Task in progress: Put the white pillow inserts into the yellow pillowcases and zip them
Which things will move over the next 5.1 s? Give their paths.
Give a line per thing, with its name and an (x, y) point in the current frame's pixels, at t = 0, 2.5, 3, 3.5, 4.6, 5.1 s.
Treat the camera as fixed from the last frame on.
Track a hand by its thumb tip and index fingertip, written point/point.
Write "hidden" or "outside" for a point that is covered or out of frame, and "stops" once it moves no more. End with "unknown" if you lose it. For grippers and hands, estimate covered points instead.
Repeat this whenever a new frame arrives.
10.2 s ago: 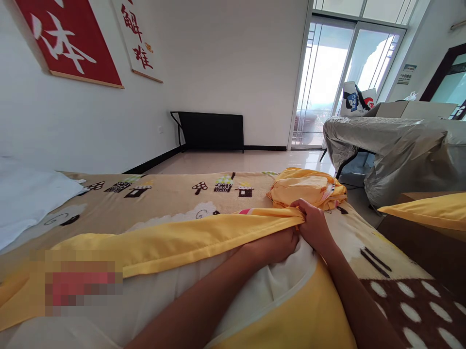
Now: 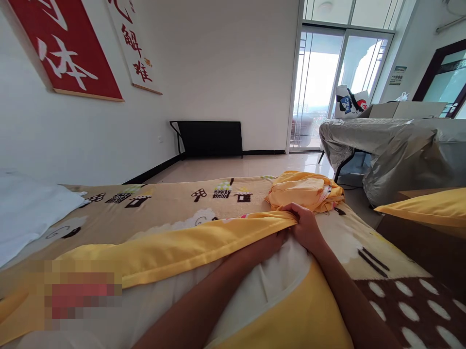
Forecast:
right hand: (291, 226)/(279, 215) (283, 232)/(283, 220) (297, 228)/(291, 222) (293, 227)/(287, 220) (295, 226)/(289, 217) (291, 227)/(285, 218)

